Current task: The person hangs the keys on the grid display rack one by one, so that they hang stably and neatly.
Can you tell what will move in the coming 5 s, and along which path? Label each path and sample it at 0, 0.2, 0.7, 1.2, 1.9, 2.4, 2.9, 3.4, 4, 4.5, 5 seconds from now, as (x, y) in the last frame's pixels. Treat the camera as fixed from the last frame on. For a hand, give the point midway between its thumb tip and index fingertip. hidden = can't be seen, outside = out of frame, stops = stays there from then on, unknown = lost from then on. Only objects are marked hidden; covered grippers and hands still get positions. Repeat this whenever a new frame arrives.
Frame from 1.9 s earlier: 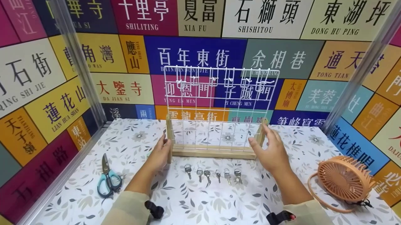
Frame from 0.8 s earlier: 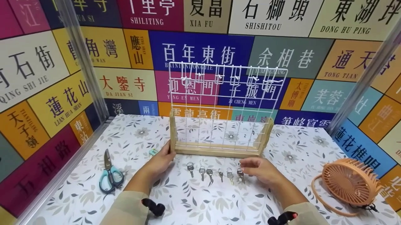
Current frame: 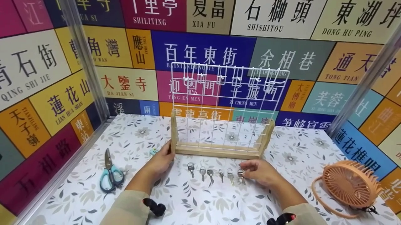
dark metal keys on ring: (241, 176) (241, 176) (240, 176) (240, 173) (227, 135) (201, 104) (188, 90) stops
right hand: (245, 168) (245, 168) (244, 168) (243, 162) (233, 123) (206, 92) (195, 77) (192, 77) (206, 98) (232, 129) (239, 150)

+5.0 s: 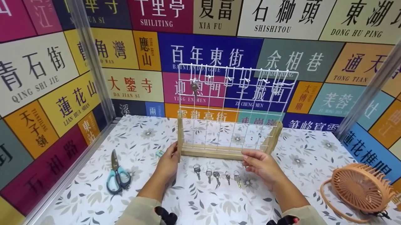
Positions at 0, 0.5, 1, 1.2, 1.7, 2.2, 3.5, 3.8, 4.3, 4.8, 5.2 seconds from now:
pale silver key on ring: (237, 179) (237, 179) (237, 179) (238, 179) (240, 172) (230, 151) (214, 90) (210, 87) stops
right hand: (246, 152) (243, 162) (239, 170) (240, 170) (243, 160) (235, 144) (220, 82) (217, 77) (217, 77) (225, 93) (232, 125)

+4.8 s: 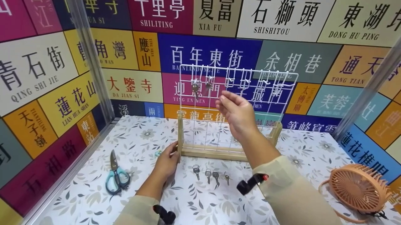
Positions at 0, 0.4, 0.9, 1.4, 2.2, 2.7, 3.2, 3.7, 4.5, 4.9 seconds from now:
small key on ring: (227, 178) (227, 178) (227, 178) (227, 177) (229, 171) (230, 147) (231, 119) (231, 92) (230, 87) (230, 86)
right hand: (224, 93) (231, 125) (228, 152) (229, 165) (230, 162) (235, 139) (236, 110) (240, 84) (239, 80) (238, 80)

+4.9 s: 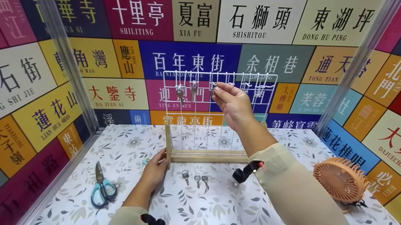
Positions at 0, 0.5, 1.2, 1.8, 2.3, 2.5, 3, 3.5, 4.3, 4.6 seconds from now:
pair of metal keys on ring: (205, 182) (205, 182) (205, 182) (205, 182) (205, 181) (207, 179) (223, 135) (232, 97) (229, 93) (228, 92)
right hand: (220, 84) (223, 120) (209, 158) (207, 170) (207, 172) (209, 168) (228, 124) (239, 84) (235, 88) (224, 110)

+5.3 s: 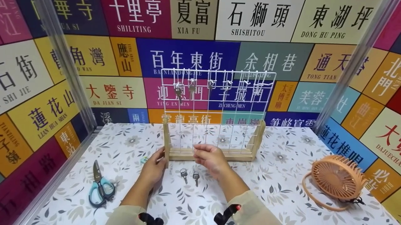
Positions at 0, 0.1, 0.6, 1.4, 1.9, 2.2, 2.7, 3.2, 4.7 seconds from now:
silver square-headed key on ring: (196, 178) (196, 178) (196, 178) (197, 177) (194, 176) (198, 163) (238, 119) (250, 97) (244, 90)
right hand: (198, 147) (197, 151) (198, 167) (198, 171) (198, 171) (201, 157) (241, 111) (259, 87) (212, 134)

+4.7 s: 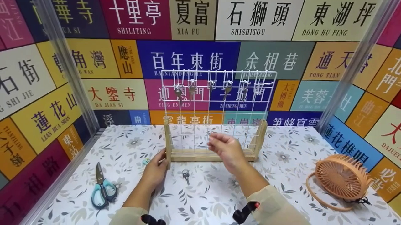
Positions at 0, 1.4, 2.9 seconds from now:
gray large-headed key on ring: (186, 176) (187, 177) (271, 98)
right hand: (213, 135) (186, 171) (274, 86)

